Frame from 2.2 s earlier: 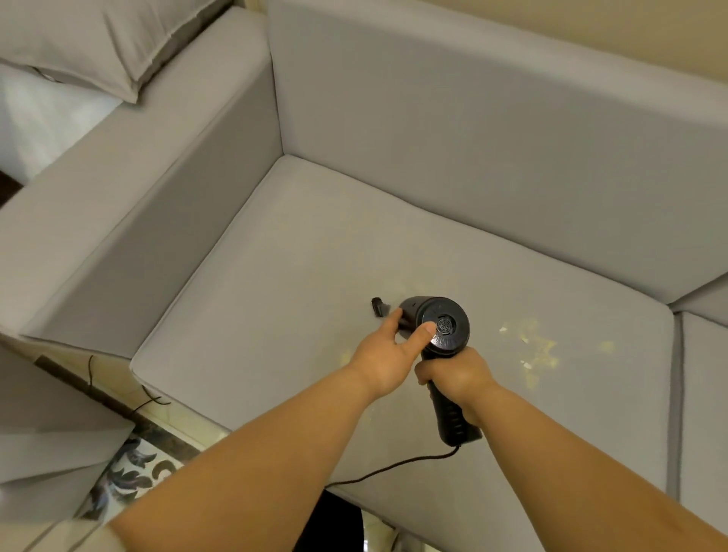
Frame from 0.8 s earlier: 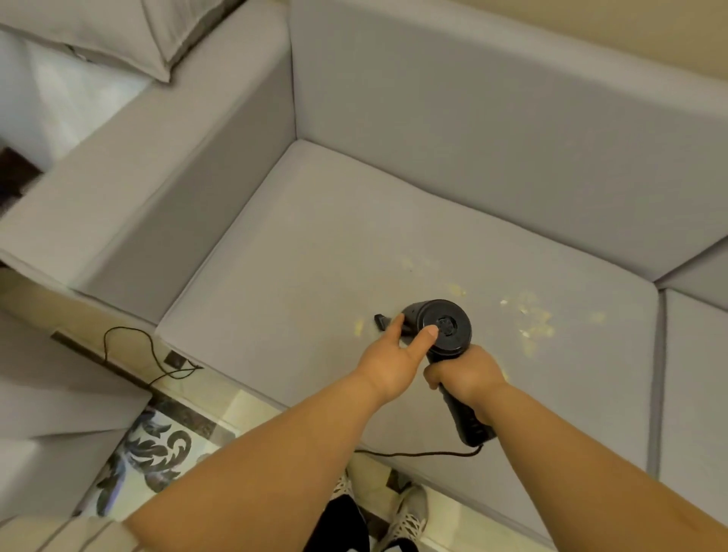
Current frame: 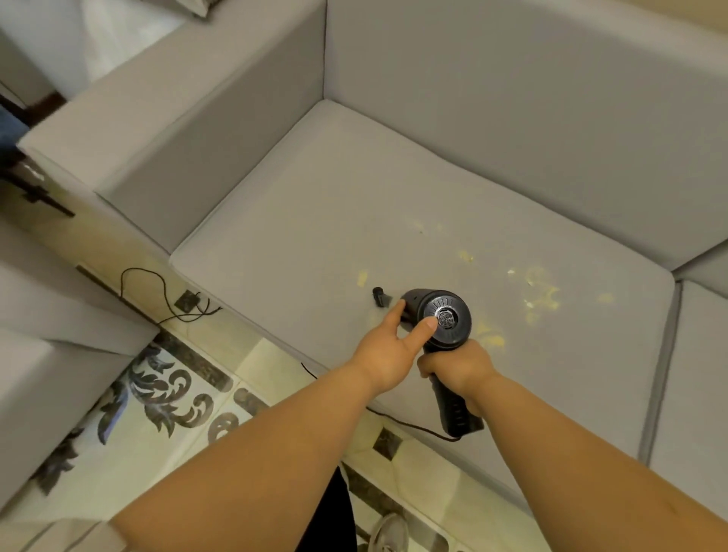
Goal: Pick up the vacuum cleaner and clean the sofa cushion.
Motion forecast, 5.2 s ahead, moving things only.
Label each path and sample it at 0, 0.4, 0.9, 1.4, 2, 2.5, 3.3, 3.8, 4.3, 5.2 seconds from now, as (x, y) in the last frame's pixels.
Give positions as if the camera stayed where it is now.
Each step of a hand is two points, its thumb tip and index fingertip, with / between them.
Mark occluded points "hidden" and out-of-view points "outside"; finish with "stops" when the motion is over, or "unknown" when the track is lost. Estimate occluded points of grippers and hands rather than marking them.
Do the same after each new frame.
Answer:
black handheld vacuum cleaner: (441, 326) (458, 372) (429, 319) (406, 285) (441, 364) (447, 362) (384, 271) (413, 318) (442, 366) (437, 390)
left hand: (431, 315)/(401, 296) (453, 367)/(416, 338) (416, 309)/(388, 286) (393, 272)/(373, 257) (431, 355)/(401, 330) (437, 355)/(403, 326) (369, 257)/(350, 243) (402, 305)/(379, 285) (433, 358)/(401, 329) (426, 384)/(397, 350)
right hand: (420, 372)/(424, 359) (436, 423)/(440, 408) (407, 363)/(411, 345) (383, 327)/(388, 314) (419, 411)/(424, 395) (428, 411)/(430, 390) (366, 313)/(372, 299) (392, 364)/(400, 348) (422, 418)/(427, 400) (418, 437)/(422, 419)

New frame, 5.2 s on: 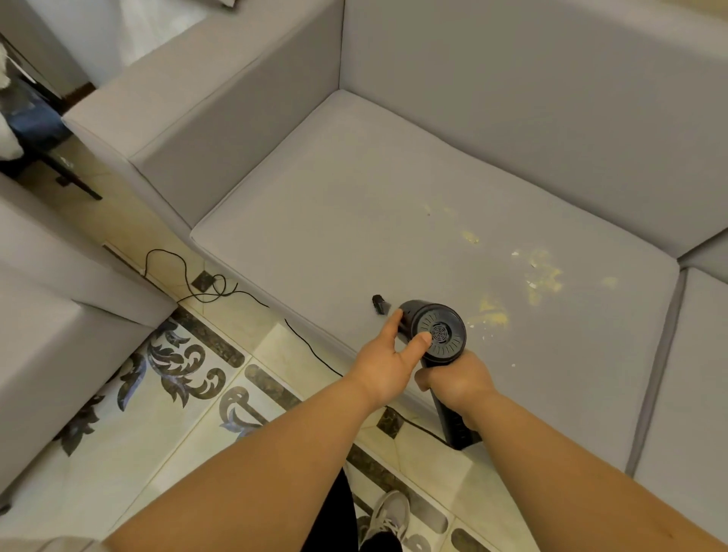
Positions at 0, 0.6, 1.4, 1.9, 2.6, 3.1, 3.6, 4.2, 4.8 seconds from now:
black handheld vacuum cleaner: (437, 339) (399, 267) (418, 305) (446, 352) (473, 333) (469, 332) (377, 302) (456, 252) (472, 184)
left hand: (426, 329)/(400, 304) (385, 255)/(365, 239) (407, 295)/(383, 277) (437, 348)/(404, 319) (465, 328)/(431, 300) (460, 324)/(429, 301) (369, 295)/(347, 277) (447, 238)/(424, 227) (467, 166)/(441, 161)
right hand: (418, 383)/(422, 367) (383, 309)/(386, 290) (403, 350)/(410, 337) (434, 399)/(438, 385) (455, 375)/(459, 359) (454, 374)/(459, 360) (368, 340)/(372, 323) (435, 292)/(443, 280) (452, 217)/(460, 204)

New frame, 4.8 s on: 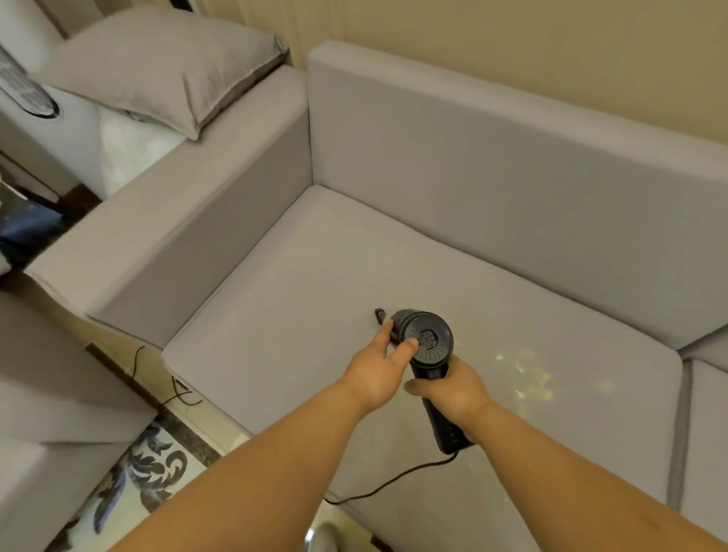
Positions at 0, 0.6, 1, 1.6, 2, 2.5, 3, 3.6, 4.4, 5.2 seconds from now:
black handheld vacuum cleaner: (424, 346) (419, 286) (440, 306) (471, 348) (468, 328) (435, 307) (466, 364) (456, 309) (494, 399) (426, 317)
left hand: (413, 338)/(393, 316) (407, 275)/(391, 263) (429, 295)/(409, 281) (463, 338)/(437, 319) (457, 318)/(432, 301) (423, 296)/(405, 285) (456, 356)/(431, 339) (444, 299)/(424, 283) (484, 392)/(455, 369) (413, 305)/(397, 293)
right hand: (405, 387)/(415, 363) (399, 316)/(407, 305) (424, 342)/(427, 331) (455, 389)/(456, 378) (452, 371)/(454, 357) (420, 347)/(424, 337) (454, 410)/(455, 395) (437, 348)/(442, 333) (483, 450)/(485, 433) (411, 356)/(414, 345)

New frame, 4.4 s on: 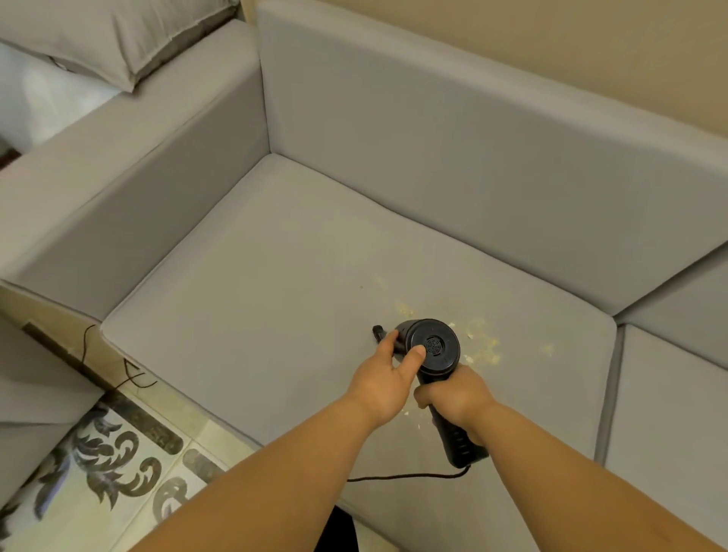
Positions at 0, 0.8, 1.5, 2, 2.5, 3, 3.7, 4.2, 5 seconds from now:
black handheld vacuum cleaner: (431, 353) (370, 276) (453, 388) (433, 281) (430, 276) (460, 341) (436, 281) (425, 281) (486, 374)
left hand: (419, 344)/(396, 326) (355, 263)/(342, 253) (444, 381)/(417, 357) (422, 268)/(398, 254) (419, 263)/(400, 252) (453, 331)/(425, 312) (425, 269)/(402, 254) (415, 269)/(394, 259) (477, 365)/(445, 340)
right hand: (418, 402)/(421, 386) (354, 315)/(359, 305) (440, 446)/(441, 427) (414, 325)/(415, 313) (411, 316)/(412, 305) (444, 389)/(442, 375) (416, 323)/(417, 309) (409, 323)/(410, 312) (467, 429)/(466, 411)

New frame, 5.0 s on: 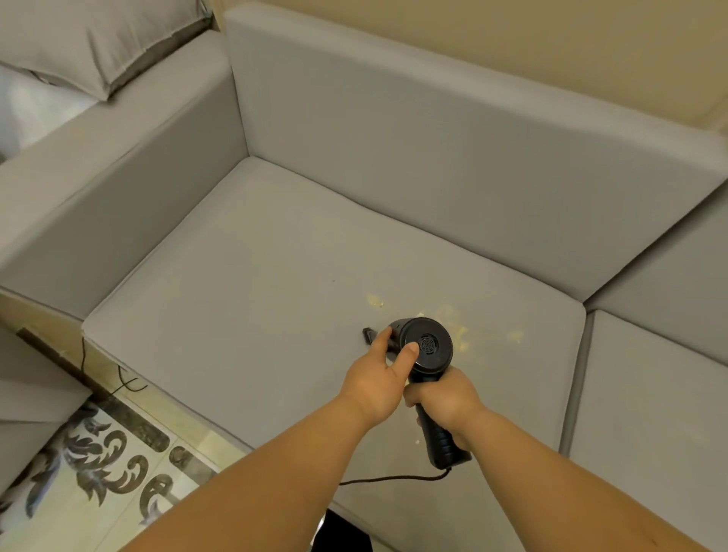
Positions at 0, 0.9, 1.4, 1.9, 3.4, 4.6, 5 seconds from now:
black handheld vacuum cleaner: (424, 351) (428, 330) (427, 321) (410, 307) (403, 321) (437, 349) (443, 392)
left hand: (411, 341)/(389, 321) (415, 318)/(395, 302) (413, 310)/(393, 292) (396, 295)/(380, 280) (390, 311)/(372, 297) (425, 337)/(403, 317) (438, 389)/(404, 358)
right hand: (406, 404)/(408, 388) (406, 379)/(407, 365) (405, 369)/(408, 354) (387, 351)/(390, 339) (385, 369)/(388, 355) (412, 395)/(416, 379) (426, 447)/(426, 436)

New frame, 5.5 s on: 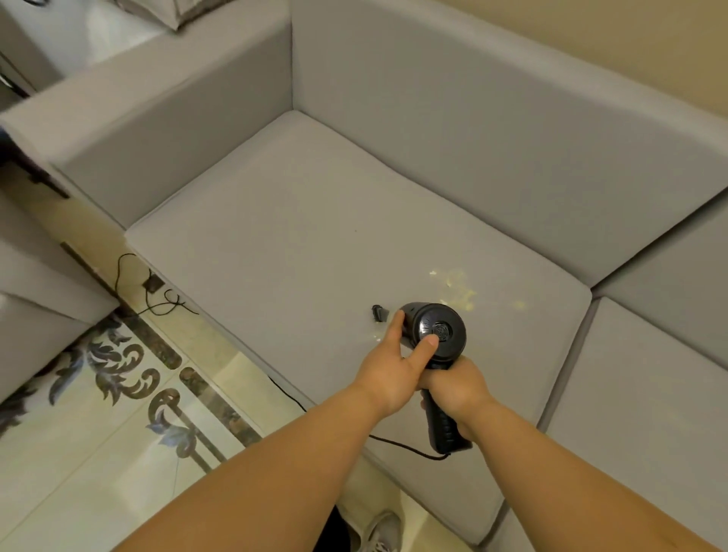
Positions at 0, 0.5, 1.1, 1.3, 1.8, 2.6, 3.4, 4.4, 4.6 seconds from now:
black handheld vacuum cleaner: (437, 338) (398, 333) (392, 376) (414, 392) (424, 389) (431, 384) (453, 368) (461, 467) (449, 474)
left hand: (432, 334)/(399, 305) (392, 328)/(366, 304) (389, 374)/(358, 342) (410, 391)/(377, 356) (418, 390)/(390, 353) (426, 382)/(395, 348) (450, 367)/(417, 337) (459, 475)/(421, 418) (445, 483)/(410, 425)
right hand: (414, 384)/(413, 373) (378, 379)/(378, 368) (373, 425)/(371, 409) (394, 441)/(394, 426) (399, 431)/(403, 407) (409, 429)/(409, 411) (434, 415)/(432, 398) (428, 516)/(432, 493) (418, 525)/(422, 501)

